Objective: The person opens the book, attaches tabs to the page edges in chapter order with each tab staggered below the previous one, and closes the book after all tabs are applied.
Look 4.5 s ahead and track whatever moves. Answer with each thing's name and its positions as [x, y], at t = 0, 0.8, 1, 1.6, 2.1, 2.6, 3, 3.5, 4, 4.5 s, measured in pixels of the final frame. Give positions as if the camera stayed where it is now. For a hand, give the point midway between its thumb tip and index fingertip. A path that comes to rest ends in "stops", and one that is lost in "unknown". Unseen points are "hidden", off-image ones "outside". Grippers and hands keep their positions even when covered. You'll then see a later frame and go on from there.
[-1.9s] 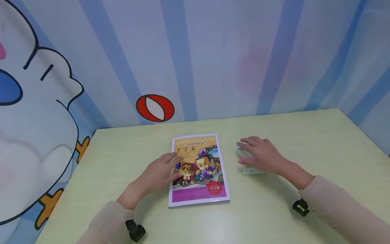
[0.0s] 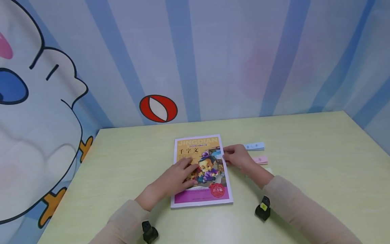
right hand: [220, 150] [221, 149] [221, 149] [220, 148] [220, 148] [220, 147] [219, 150] [218, 148] [216, 145] [215, 143]

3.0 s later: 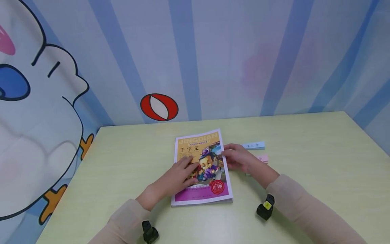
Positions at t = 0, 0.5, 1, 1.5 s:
left hand: [199, 168] [198, 168] [204, 167] [218, 157]

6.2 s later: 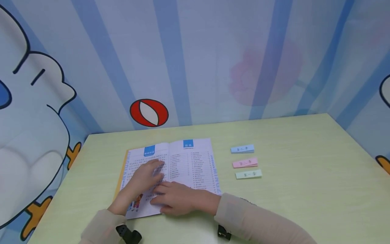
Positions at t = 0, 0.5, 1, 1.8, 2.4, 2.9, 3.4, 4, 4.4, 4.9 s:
left hand: [166, 164] [166, 165] [168, 166] [170, 171] [186, 181] [195, 197] [194, 196] [194, 195] [192, 195] [191, 194]
right hand: [159, 200] [163, 196] [182, 183] [202, 173] [209, 160] [209, 162] [211, 160] stops

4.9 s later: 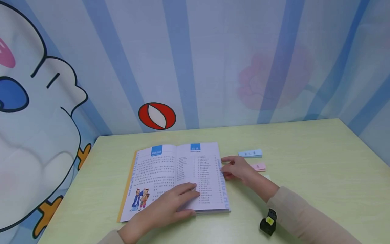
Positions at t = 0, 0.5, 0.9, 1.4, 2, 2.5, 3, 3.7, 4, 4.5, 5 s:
left hand: [198, 196] [197, 196] [198, 197] [199, 196] [199, 187] [200, 167] [195, 159] [189, 161] [183, 163] [165, 168] [146, 173]
right hand: [218, 161] [217, 161] [217, 158] [216, 156] [210, 150] [201, 148] [190, 150] [183, 155] [182, 161] [177, 169] [173, 180]

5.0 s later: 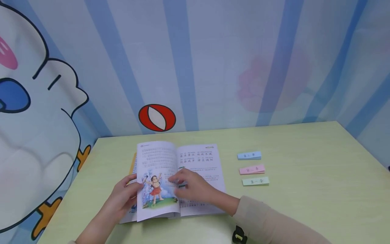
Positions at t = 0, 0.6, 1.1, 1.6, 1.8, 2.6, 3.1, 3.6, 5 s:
left hand: [146, 175] [137, 178] [136, 176] [167, 168] [172, 166] [174, 164] [186, 162] [198, 166] [238, 177]
right hand: [173, 181] [169, 198] [171, 202] [172, 202] [171, 202] [173, 196] [196, 178] [227, 169] [252, 174]

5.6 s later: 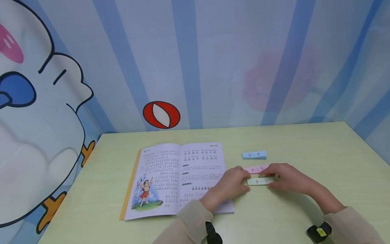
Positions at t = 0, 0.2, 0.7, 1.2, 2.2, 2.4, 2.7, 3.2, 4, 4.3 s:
green sticky tab pad: [260, 181] [260, 180] [260, 182] [259, 179] [247, 189] [244, 193] [243, 196] [243, 198] [240, 197] [240, 195]
left hand: [246, 178] [247, 178] [246, 179] [244, 176] [233, 187] [229, 190] [229, 193] [230, 195] [228, 193] [229, 191]
right hand: [257, 176] [257, 177] [258, 179] [256, 176] [246, 186] [243, 190] [242, 193] [242, 195] [242, 189] [245, 186]

